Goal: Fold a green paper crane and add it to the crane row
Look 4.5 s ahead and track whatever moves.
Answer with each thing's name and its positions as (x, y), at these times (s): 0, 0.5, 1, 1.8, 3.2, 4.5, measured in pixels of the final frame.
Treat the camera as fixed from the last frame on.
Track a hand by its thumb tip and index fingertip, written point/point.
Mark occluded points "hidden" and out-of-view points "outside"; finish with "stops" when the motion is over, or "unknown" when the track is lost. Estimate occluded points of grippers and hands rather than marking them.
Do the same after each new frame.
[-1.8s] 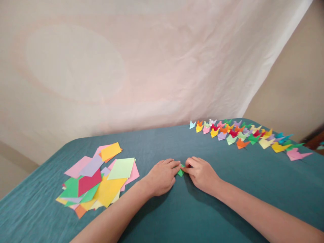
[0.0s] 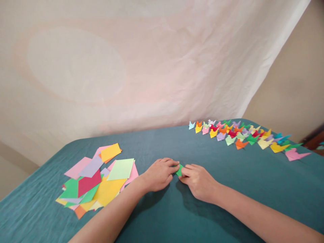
left hand: (171, 175)/(182, 170) (170, 173)/(182, 169) (172, 172)/(182, 167) (176, 171)/(182, 165) (173, 163)/(176, 163) (175, 167)/(176, 164)
right hand: (182, 181)/(184, 185) (188, 169)/(183, 173) (187, 171)/(181, 173) (182, 170)/(178, 169) (179, 164)/(174, 165) (179, 166)/(175, 167)

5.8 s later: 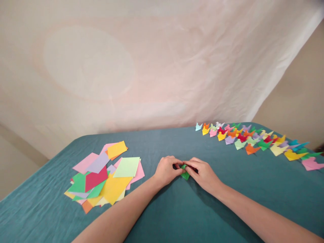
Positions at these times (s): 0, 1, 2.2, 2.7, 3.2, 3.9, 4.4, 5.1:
left hand: (184, 170)/(185, 165) (183, 170)/(186, 165) (183, 169)/(184, 169) (183, 168)/(178, 171) (183, 169)/(179, 171) (180, 171)/(183, 169) (178, 174)/(181, 170) (176, 172)/(181, 171)
right hand: (188, 168)/(181, 166) (186, 171)/(183, 168) (189, 169)/(183, 167) (189, 170)/(182, 167) (187, 171)/(182, 168) (187, 172)/(183, 171) (192, 174)/(183, 172) (188, 175)/(181, 172)

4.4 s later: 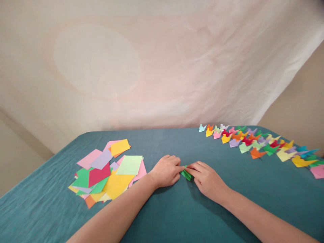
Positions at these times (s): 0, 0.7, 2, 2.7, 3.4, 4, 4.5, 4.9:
left hand: (180, 174)/(184, 171) (178, 172)/(183, 171) (180, 171)/(184, 172) (180, 171)/(186, 169) (179, 171)/(185, 169) (181, 171)/(185, 169) (185, 174)/(186, 171) (187, 180)/(190, 177)
right hand: (195, 175)/(185, 172) (191, 176)/(183, 172) (191, 176)/(184, 174) (196, 177)/(182, 174) (203, 185)/(184, 176) (214, 188)/(189, 189) (212, 187)/(188, 188) (208, 184)/(190, 190)

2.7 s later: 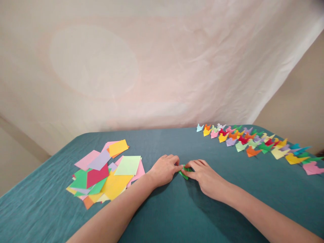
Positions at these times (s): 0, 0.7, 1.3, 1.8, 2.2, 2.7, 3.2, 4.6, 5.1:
small green folded origami paper: (184, 173) (184, 172) (185, 172) (186, 172) (189, 174) (188, 172) (186, 171) (186, 166) (185, 164)
left hand: (178, 170)/(184, 169) (177, 171)/(183, 169) (179, 171)/(183, 168) (182, 173)/(184, 170) (185, 179)/(187, 176) (184, 186)/(190, 181) (183, 172)/(187, 164) (182, 168)/(184, 169) (182, 168)/(185, 169)
right hand: (194, 176)/(180, 173) (201, 184)/(182, 176) (211, 187)/(187, 187) (209, 186)/(186, 187) (205, 182)/(188, 189) (196, 167)/(189, 163) (188, 173)/(191, 170) (193, 170)/(189, 171) (193, 169)/(188, 170)

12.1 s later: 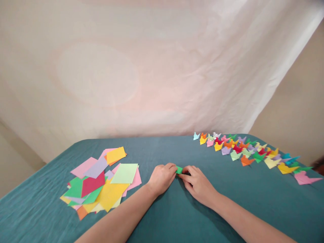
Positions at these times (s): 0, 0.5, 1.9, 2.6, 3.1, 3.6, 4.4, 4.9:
right hand: (185, 179)/(178, 178) (186, 165)/(181, 165) (182, 166)/(177, 166) (180, 168)/(176, 167) stops

